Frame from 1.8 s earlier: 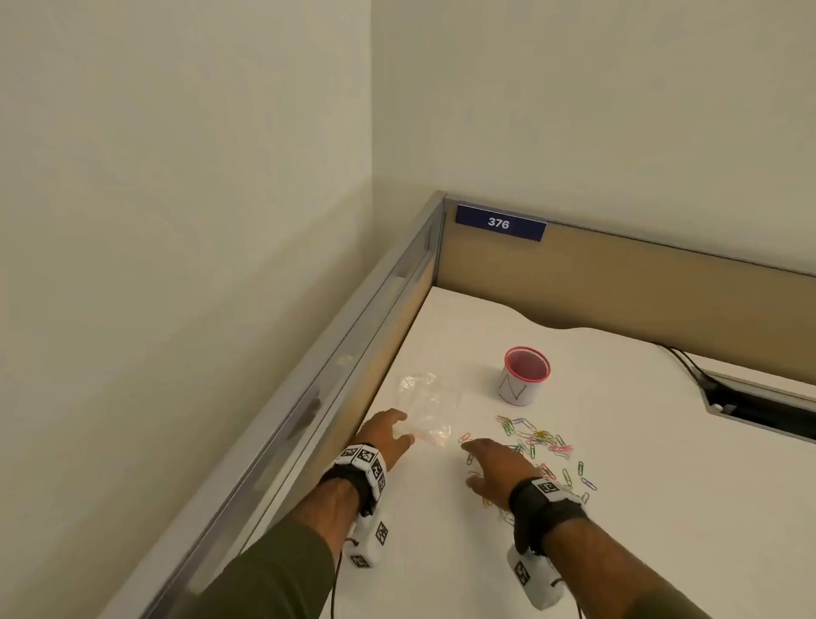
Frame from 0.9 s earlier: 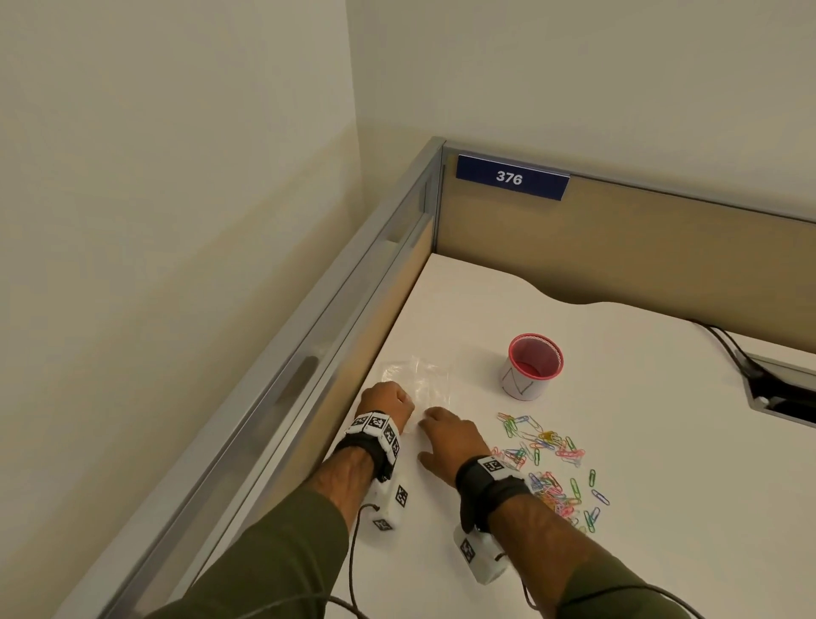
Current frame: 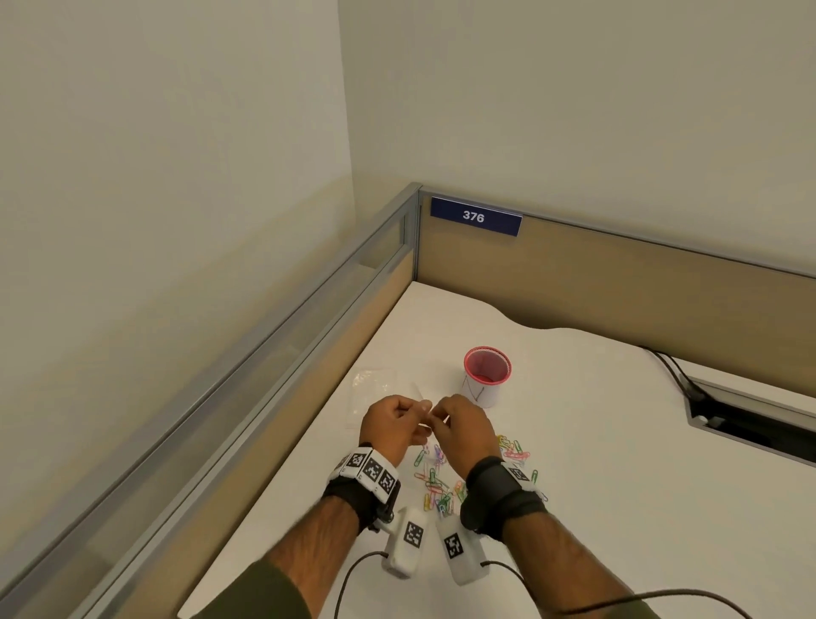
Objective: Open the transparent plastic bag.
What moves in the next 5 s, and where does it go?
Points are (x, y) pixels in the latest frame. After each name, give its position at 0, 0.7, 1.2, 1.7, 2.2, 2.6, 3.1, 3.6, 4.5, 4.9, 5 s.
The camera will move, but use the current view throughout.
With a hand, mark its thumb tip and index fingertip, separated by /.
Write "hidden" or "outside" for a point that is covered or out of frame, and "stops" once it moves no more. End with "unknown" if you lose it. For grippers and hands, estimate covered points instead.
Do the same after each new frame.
left hand: (425, 403)/(422, 412) (420, 414)/(427, 411) (415, 417)/(417, 418) (420, 408)/(422, 414) (424, 409)/(426, 417) (419, 408)/(423, 416) (420, 425)/(413, 429) (441, 452)/(423, 394) (422, 428)/(412, 399) (430, 439)/(419, 418) (429, 440)/(421, 420)
right hand: (430, 411)/(431, 420) (420, 421)/(431, 415) (424, 415)/(424, 421) (429, 411)/(431, 417) (435, 416)/(441, 424) (429, 408)/(430, 412) (445, 414)/(448, 417) (458, 415)/(446, 416) (413, 409)/(417, 405) (406, 417)/(405, 421) (402, 428)/(403, 434)

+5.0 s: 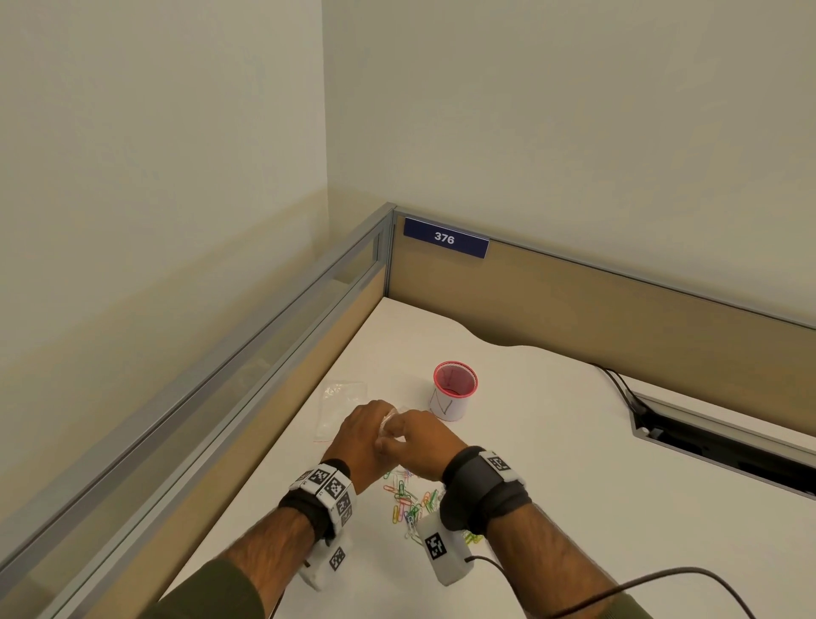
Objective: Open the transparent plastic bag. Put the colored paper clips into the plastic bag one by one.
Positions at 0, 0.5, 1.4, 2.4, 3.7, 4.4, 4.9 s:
transparent plastic bag: (388, 424) (386, 424) (366, 413) (361, 419) (406, 428) (382, 422) (369, 427)
left hand: (400, 450)/(394, 430) (398, 455)/(395, 414) (381, 433)/(368, 411) (379, 438)/(366, 410) (422, 447)/(411, 415) (398, 440)/(385, 414) (385, 443)/(373, 418)
right hand: (377, 436)/(377, 442) (381, 441)/(374, 443) (441, 407)/(433, 405) (460, 500)/(463, 488) (435, 403)/(430, 401) (480, 500)/(495, 481) (466, 494)/(463, 490)

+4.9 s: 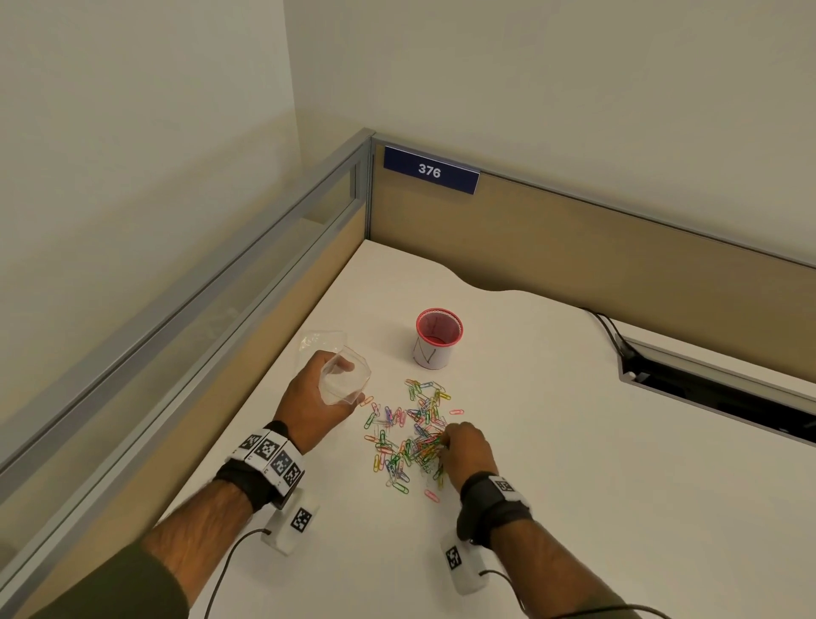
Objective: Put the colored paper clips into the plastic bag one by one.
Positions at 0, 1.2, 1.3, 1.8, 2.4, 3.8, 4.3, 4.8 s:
transparent plastic bag: (343, 380) (370, 383) (376, 381) (379, 378) (380, 377) (329, 375) (343, 377) (359, 374)
small bunch of colored paper clips: hidden (412, 376) (406, 360) (382, 370) hidden hidden hidden hidden
small bunch of colored paper clips: hidden hidden hidden hidden hidden hidden (429, 423) (439, 404)
left hand: (361, 397)/(347, 371) (386, 401)/(373, 373) (390, 401)/(377, 371) (400, 390)/(386, 358) (395, 392)/(381, 365) (350, 390)/(335, 363) (362, 392)/(347, 366) (376, 392)/(362, 365)
right hand: (447, 442)/(445, 438) (430, 373)/(428, 370) (420, 357)/(418, 354) (387, 355)/(385, 354) (459, 358)/(447, 355) (411, 448)/(415, 423) (433, 423)/(431, 422) (444, 409)/(443, 406)

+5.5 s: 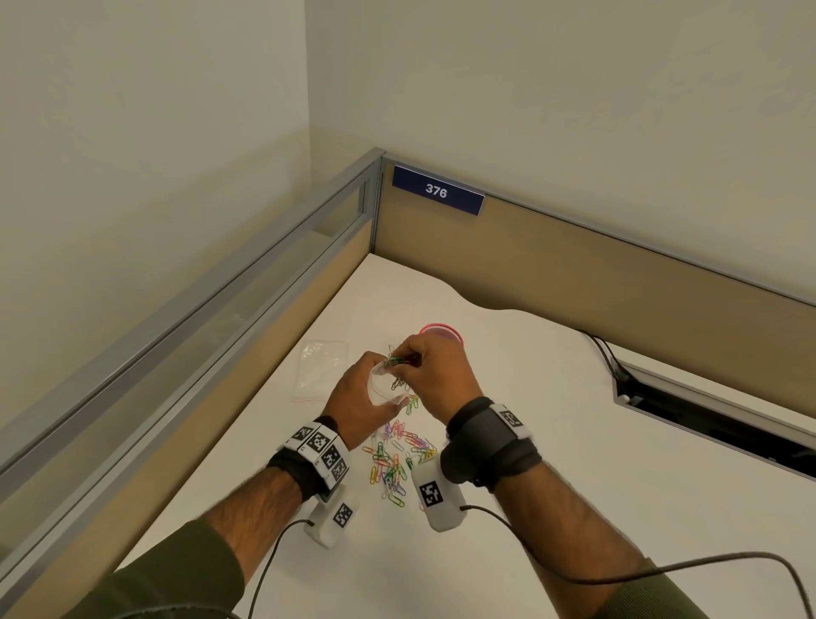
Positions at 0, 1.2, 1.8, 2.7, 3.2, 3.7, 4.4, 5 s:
transparent plastic bag: (386, 385) (347, 386) (337, 380) (351, 383) (355, 385) (376, 391) (357, 386) (349, 383)
small bunch of colored paper clips: hidden hidden hidden (422, 456) (419, 456) (414, 382) hidden hidden
left hand: (405, 399)/(393, 369) (366, 401)/(351, 373) (357, 396)/(341, 368) (368, 398)/(353, 370) (371, 403)/(357, 374) (393, 408)/(380, 378) (372, 402)/(361, 372) (365, 401)/(353, 371)
right hand: (393, 366)/(392, 360) (440, 470)/(441, 452) (433, 444)/(436, 436) (420, 457)/(420, 453) (428, 458)/(421, 456) (423, 378)/(411, 375) (453, 424)/(445, 415) (391, 463)/(401, 445)

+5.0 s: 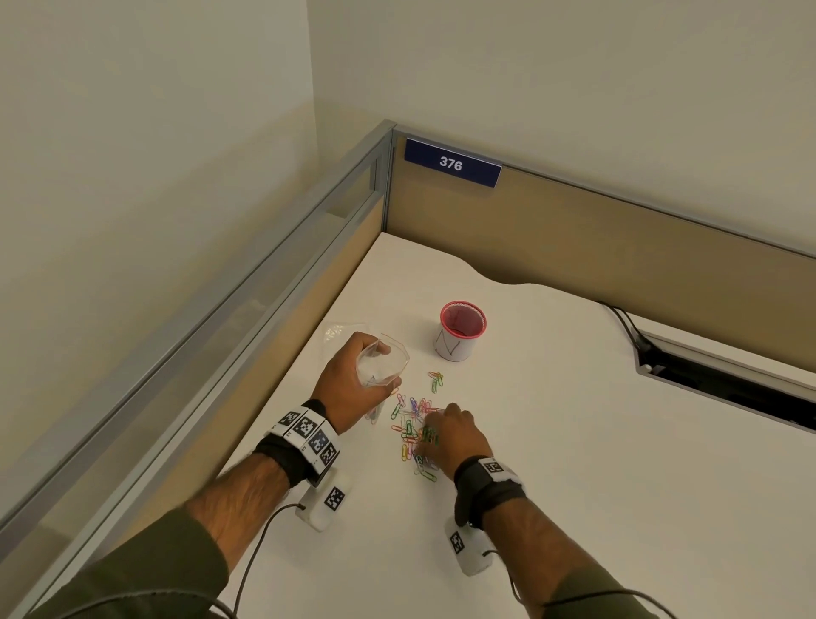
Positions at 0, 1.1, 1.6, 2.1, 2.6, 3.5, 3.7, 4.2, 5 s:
transparent plastic bag: (380, 365) (397, 372) (403, 370) (407, 371) (397, 369) (337, 362) (344, 358) (343, 359) (367, 374)
bunch of colored paper clips: (427, 434) (455, 415) (461, 348) (414, 363) hidden hidden hidden hidden hidden
left hand: (397, 382)/(383, 353) (414, 387)/(397, 359) (419, 384)/(404, 357) (428, 383)/(416, 355) (414, 383)/(400, 356) (357, 374)/(341, 348) (362, 371)/(344, 345) (362, 373)/(345, 346) (386, 390)/(369, 361)
right hand: (422, 441)/(430, 423) (457, 416)/(452, 412) (466, 344)/(463, 334) (417, 358)/(409, 355) (464, 344)/(456, 343) (443, 451)/(451, 446) (433, 411)/(433, 404) (441, 430)/(425, 417) (446, 430)/(442, 426)

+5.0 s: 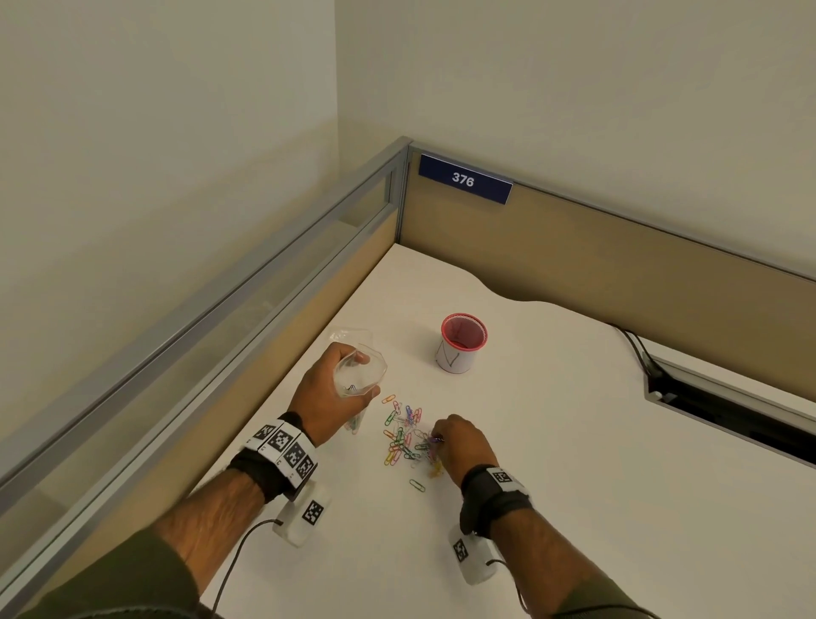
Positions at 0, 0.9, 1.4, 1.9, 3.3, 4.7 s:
transparent plastic bag: (358, 375) (391, 372) (382, 371) (365, 369) (367, 371) (390, 375)
small bunch of colored paper clips: (435, 440) (398, 355) hidden hidden hidden hidden
small bunch of colored paper clips: hidden hidden hidden hidden (439, 424) (400, 349)
left hand: (376, 392)/(362, 363) (410, 383)/(397, 355) (398, 385)/(386, 357) (382, 383)/(368, 356) (384, 383)/(369, 358) (414, 395)/(400, 353)
right hand: (437, 440)/(435, 436) (399, 351)/(395, 346) (450, 363)/(441, 358) (432, 458)/(432, 451) (444, 425)/(440, 426) (408, 343)/(409, 347)

